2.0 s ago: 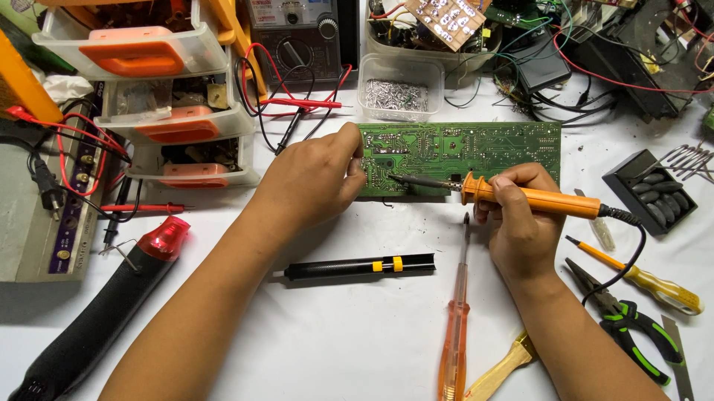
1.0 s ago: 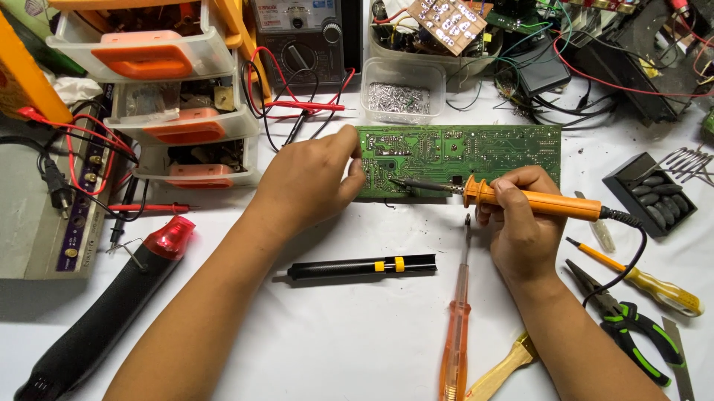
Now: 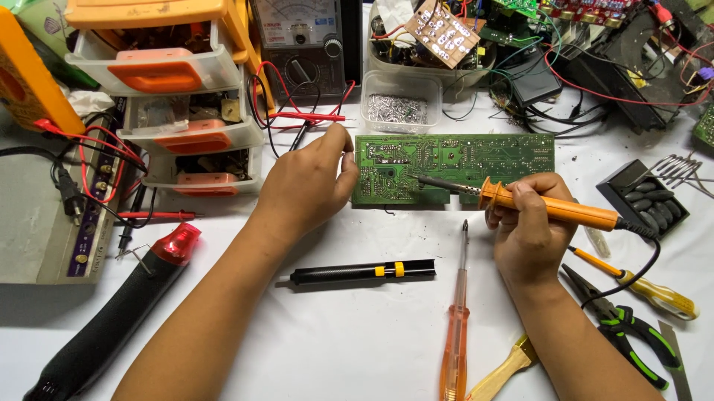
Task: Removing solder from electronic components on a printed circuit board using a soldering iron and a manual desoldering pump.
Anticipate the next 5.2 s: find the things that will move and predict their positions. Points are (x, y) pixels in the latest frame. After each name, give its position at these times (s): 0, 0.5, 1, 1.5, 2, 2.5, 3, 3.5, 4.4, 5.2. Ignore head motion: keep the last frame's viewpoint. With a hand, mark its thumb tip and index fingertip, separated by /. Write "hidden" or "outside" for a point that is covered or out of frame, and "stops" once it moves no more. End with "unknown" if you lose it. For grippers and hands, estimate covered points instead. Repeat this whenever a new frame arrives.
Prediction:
orange soldering iron: (518, 199) (514, 201) (511, 200) (512, 201) (502, 207) (488, 212) (482, 212) (481, 210) (481, 211) (525, 198)
left hand: (346, 157)/(345, 152) (344, 156)/(338, 153) (343, 155)/(342, 155) (348, 157)/(345, 158) (346, 183)/(343, 179) (347, 185)/(343, 186) (344, 186)/(341, 189) (344, 187)/(339, 191) (347, 187)/(340, 193) (340, 174)/(332, 171)
right hand: (522, 187)/(513, 193) (517, 187)/(508, 194) (514, 185)/(506, 193) (514, 185)/(506, 193) (503, 193)/(495, 199) (484, 198)/(479, 205) (481, 197)/(475, 205) (479, 196)/(473, 203) (481, 196)/(475, 203) (534, 188)/(531, 189)

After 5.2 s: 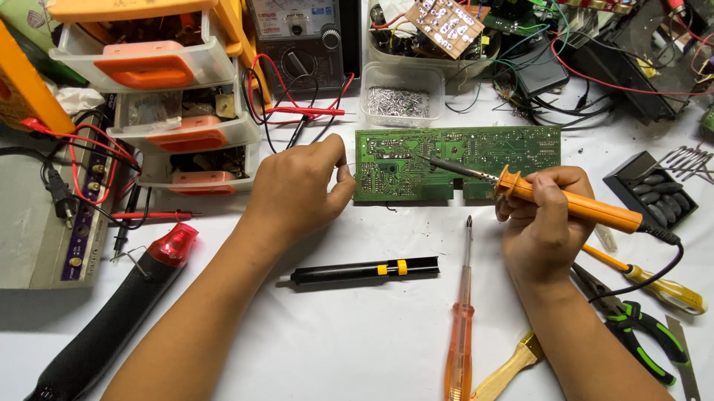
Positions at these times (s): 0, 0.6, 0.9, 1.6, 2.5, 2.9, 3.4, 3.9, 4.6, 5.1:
orange soldering iron: (531, 193) (529, 193) (533, 192) (584, 179) (586, 179) (578, 180) (576, 181) (569, 183) (553, 188) (574, 175)
left hand: (340, 170)/(331, 167) (341, 169)/(331, 165) (340, 168)/(330, 164) (340, 170)/(330, 167) (340, 170)/(332, 168) (340, 170)/(332, 165) (341, 170)/(333, 167) (342, 170)/(333, 166) (350, 177)/(338, 176) (377, 185)/(371, 180)
right hand: (541, 182)/(537, 184) (540, 183)/(535, 185) (545, 182)/(539, 183) (605, 170)/(595, 172) (605, 167)/(597, 171) (594, 168)/(588, 172) (588, 170)/(584, 174) (581, 169)/(576, 177) (559, 174)/(555, 184) (583, 159)/(578, 165)

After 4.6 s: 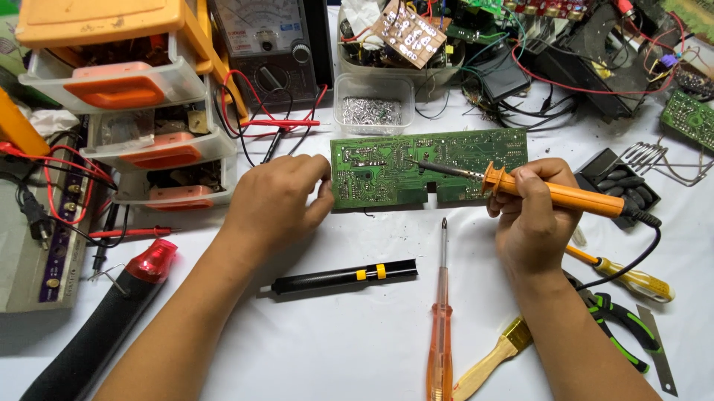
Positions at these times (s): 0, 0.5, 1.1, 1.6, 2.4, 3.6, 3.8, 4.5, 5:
orange soldering iron: (519, 187) (536, 174) (509, 211) (500, 213) (497, 215) (498, 213) (498, 214) (498, 213) (497, 208)
left hand: (326, 185)/(314, 186) (352, 192)/(346, 187) (361, 187)/(361, 183) (358, 186)/(360, 183) (359, 185)/(364, 180) (360, 187)/(354, 178) stops
right hand: (523, 174)/(520, 183) (542, 159)/(539, 165) (513, 199)/(508, 203) (502, 202)/(497, 205) (500, 203)/(495, 206) (499, 204)/(496, 209) (499, 205)/(495, 209) (500, 202)/(495, 208) (499, 197)/(494, 204)

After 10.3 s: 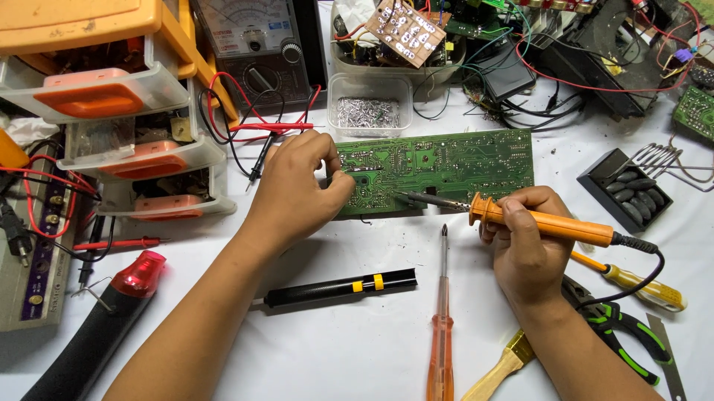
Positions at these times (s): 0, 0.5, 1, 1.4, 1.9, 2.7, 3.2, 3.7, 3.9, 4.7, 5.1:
left hand: (339, 178)/(337, 175) (353, 197)/(348, 195) (356, 201)/(351, 202) stops

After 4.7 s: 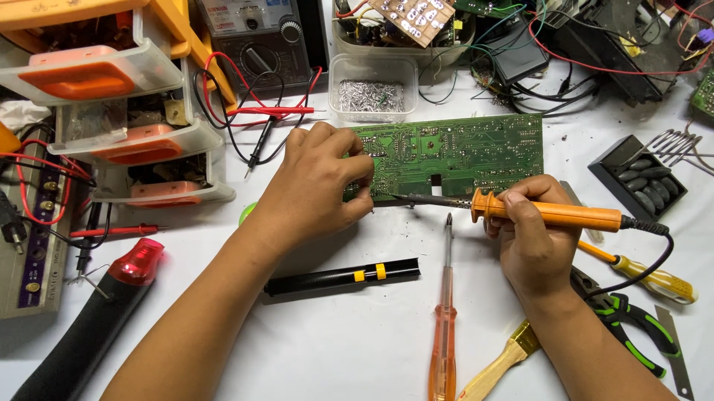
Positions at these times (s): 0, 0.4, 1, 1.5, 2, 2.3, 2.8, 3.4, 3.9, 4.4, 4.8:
right hand: (514, 194)/(506, 202) (514, 196)/(506, 201) (512, 190)/(501, 199) (512, 186)/(502, 195) (510, 181)/(499, 193) (511, 181)/(497, 193) (517, 185)/(505, 195) (514, 194)/(502, 202) (507, 197)/(497, 203) (502, 196)/(490, 202) (511, 192)/(500, 198)

